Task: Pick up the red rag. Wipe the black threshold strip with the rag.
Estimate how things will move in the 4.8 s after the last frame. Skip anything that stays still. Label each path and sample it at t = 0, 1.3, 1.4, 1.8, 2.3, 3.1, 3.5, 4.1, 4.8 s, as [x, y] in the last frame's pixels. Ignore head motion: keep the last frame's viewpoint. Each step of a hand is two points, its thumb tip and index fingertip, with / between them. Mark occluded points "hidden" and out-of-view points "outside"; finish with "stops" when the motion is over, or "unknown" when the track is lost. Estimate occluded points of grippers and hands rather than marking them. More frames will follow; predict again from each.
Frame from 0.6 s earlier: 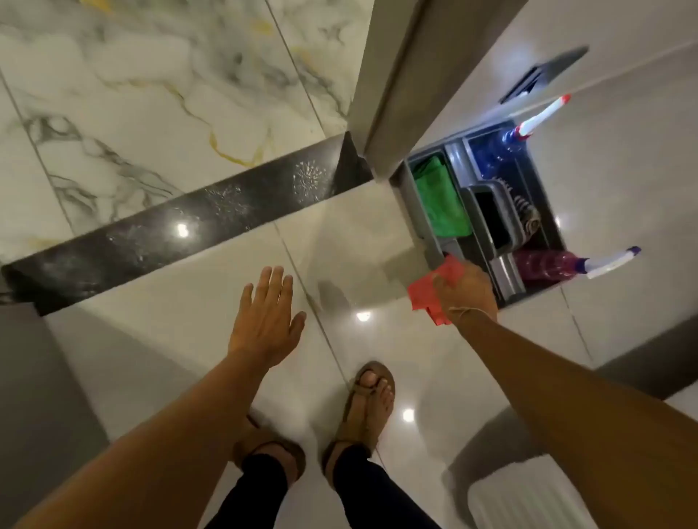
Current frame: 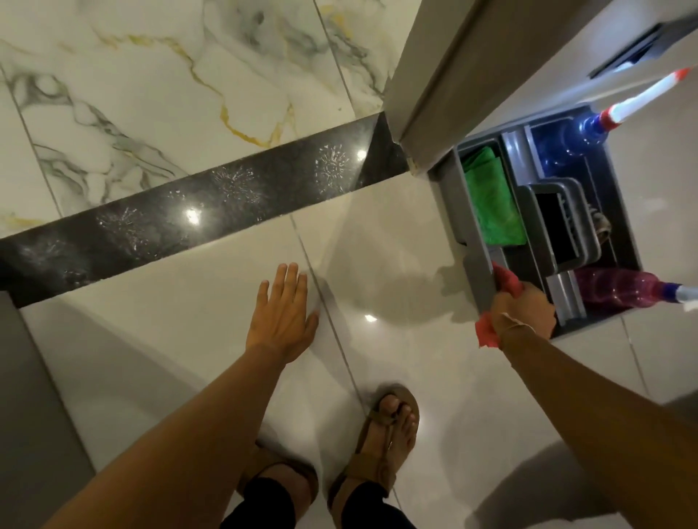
red rag: [499, 305] [365, 141] [340, 143] [359, 138] [353, 144] [319, 162] [272, 172] [134, 223] [94, 203]
left hand: [315, 308]/[300, 272] [284, 285]/[266, 253] [284, 285]/[266, 252] [285, 284]/[267, 252] [285, 284]/[267, 251] [195, 306]/[160, 292] [144, 320]/[105, 316] [98, 337]/[51, 338] [101, 338]/[64, 330]
right hand: [503, 295]/[500, 300] [346, 168]/[362, 137] [316, 166]/[333, 135] [337, 158]/[357, 131] [325, 164]/[346, 135] [295, 182]/[317, 154] [254, 194]/[271, 163] [151, 258]/[126, 228] [87, 235]/[81, 198]

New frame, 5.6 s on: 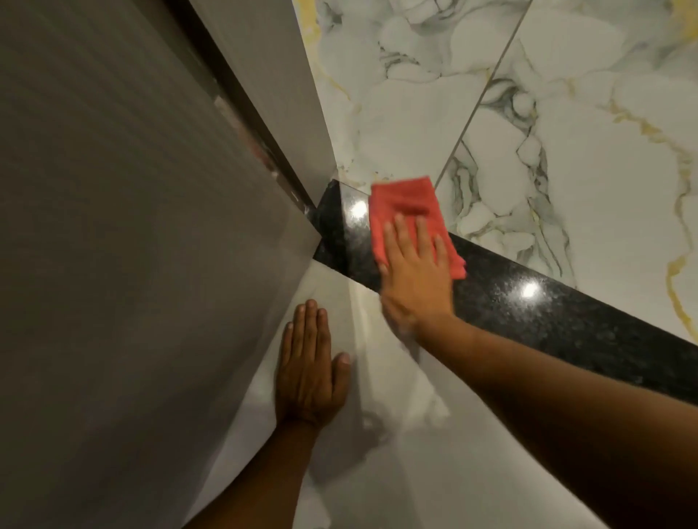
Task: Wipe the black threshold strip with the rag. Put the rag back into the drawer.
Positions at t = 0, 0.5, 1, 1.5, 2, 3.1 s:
red rag: [412, 229] [466, 265] [601, 370] outside outside outside
left hand: [341, 352]/[318, 310] [363, 360]/[339, 313] [465, 400]/[433, 350] [574, 470]/[554, 408] outside/[682, 475] outside
right hand: [387, 262]/[396, 217] [433, 305]/[443, 258] [597, 431]/[586, 369] outside outside outside

